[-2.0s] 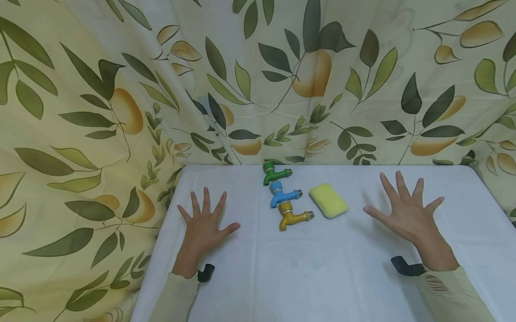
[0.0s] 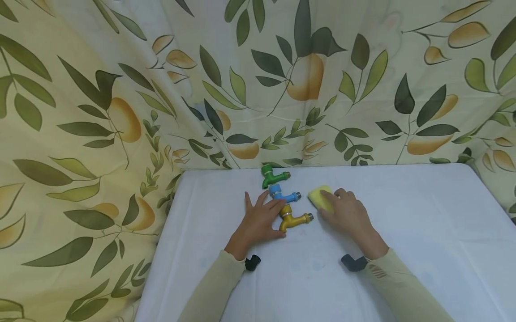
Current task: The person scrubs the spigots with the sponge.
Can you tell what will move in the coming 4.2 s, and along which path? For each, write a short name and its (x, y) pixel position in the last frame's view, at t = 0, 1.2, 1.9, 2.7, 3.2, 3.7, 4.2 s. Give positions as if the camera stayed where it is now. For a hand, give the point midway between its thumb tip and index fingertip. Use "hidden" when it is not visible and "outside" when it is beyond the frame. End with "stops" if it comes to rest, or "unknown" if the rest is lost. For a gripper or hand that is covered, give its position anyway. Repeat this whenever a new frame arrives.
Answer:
yellow sponge: (322, 199) (324, 204) (320, 200) (310, 205) (309, 206) (309, 206) (313, 206)
left hand: (295, 217) (295, 212) (298, 209) stops
right hand: (331, 200) (330, 200) (325, 199) (315, 208) (313, 210) (314, 209) (317, 210)

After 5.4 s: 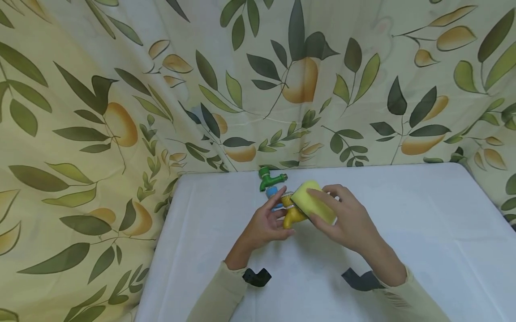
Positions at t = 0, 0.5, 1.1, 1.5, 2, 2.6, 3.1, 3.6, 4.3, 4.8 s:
yellow spigot: (292, 213) (291, 213) (286, 214) (287, 210) (286, 204) (286, 220) (281, 219) (287, 221) (294, 224) (292, 213)
yellow sponge: (313, 203) (309, 203) (303, 213) (304, 218) (306, 216) (303, 209) (306, 215) (310, 211) (316, 211) (314, 205)
right hand: (317, 207) (314, 207) (310, 218) (311, 221) (311, 219) (310, 214) (313, 216) (314, 214) (320, 212) (320, 207)

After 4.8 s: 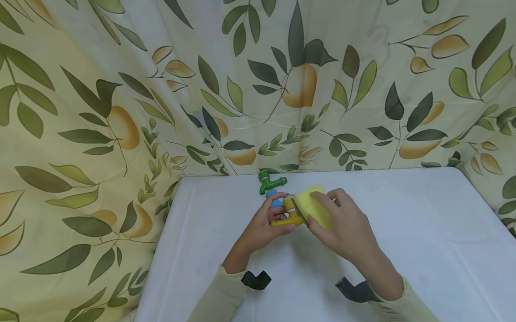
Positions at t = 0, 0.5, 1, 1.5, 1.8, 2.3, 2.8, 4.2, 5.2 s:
yellow spigot: (291, 216) (288, 216) (290, 214) (293, 211) (292, 211) (286, 212) (290, 211) (289, 193) (283, 219)
yellow sponge: (314, 207) (309, 208) (314, 206) (318, 200) (315, 200) (310, 207) (312, 201) (295, 217) (300, 208)
left hand: (301, 211) (297, 198) (294, 194) (292, 205) (292, 205) (287, 199) (288, 199) (286, 197) (292, 204)
right hand: (319, 209) (318, 207) (319, 206) (325, 200) (323, 200) (317, 204) (317, 203) (302, 217) (306, 210)

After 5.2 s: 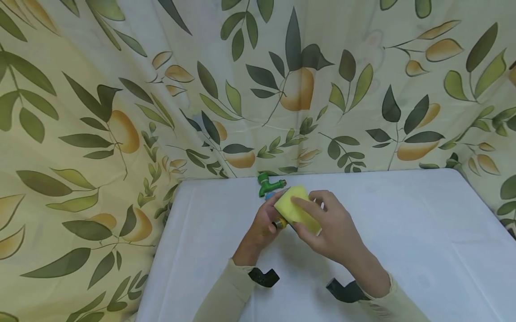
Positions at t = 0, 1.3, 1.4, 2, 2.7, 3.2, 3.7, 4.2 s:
yellow spigot: (282, 221) (293, 215) (291, 218) (293, 219) (290, 219) (289, 218) (294, 218) (288, 220)
yellow sponge: (298, 209) (314, 201) (311, 204) (317, 203) (312, 202) (316, 206) (313, 201) (310, 204)
left hand: (291, 206) (301, 217) (303, 219) (306, 226) (308, 225) (307, 224) (302, 223) (290, 209)
right hand: (304, 212) (318, 205) (318, 206) (320, 205) (319, 207) (320, 207) (321, 202) (320, 201)

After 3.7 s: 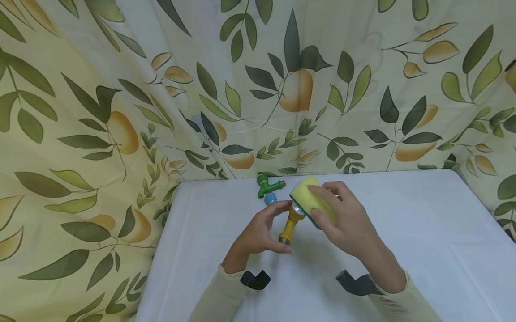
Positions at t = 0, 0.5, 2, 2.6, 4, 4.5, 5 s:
yellow spigot: (293, 218) (288, 220) (282, 201) (283, 194) (277, 198) (279, 200) (284, 196)
yellow sponge: (312, 201) (309, 205) (311, 206) (291, 216) (305, 210) (303, 210) (297, 222)
left hand: (301, 224) (289, 210) (283, 192) (281, 191) (275, 188) (280, 191) (286, 196)
right hand: (320, 203) (319, 202) (316, 206) (300, 215) (317, 209) (308, 209) (305, 220)

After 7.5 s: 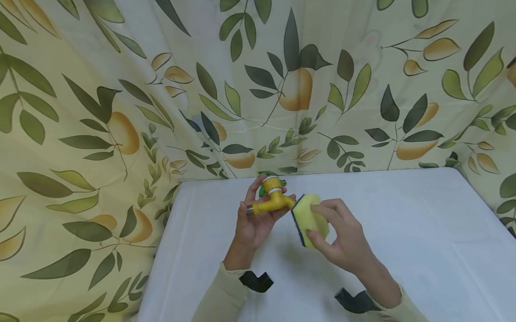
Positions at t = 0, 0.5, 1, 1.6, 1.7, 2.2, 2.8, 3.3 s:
yellow spigot: (275, 199) (278, 203) (286, 207) (286, 211) (284, 206) (283, 203) (279, 202) (286, 206)
yellow sponge: (310, 220) (309, 217) (307, 214) (322, 208) (330, 205) (314, 206) (314, 203) (320, 202)
left hand: (265, 188) (279, 195) (290, 200) (290, 199) (290, 199) (291, 203) (287, 203) (296, 207)
right hand: (319, 216) (318, 215) (313, 216) (328, 206) (333, 203) (318, 210) (325, 205) (319, 205)

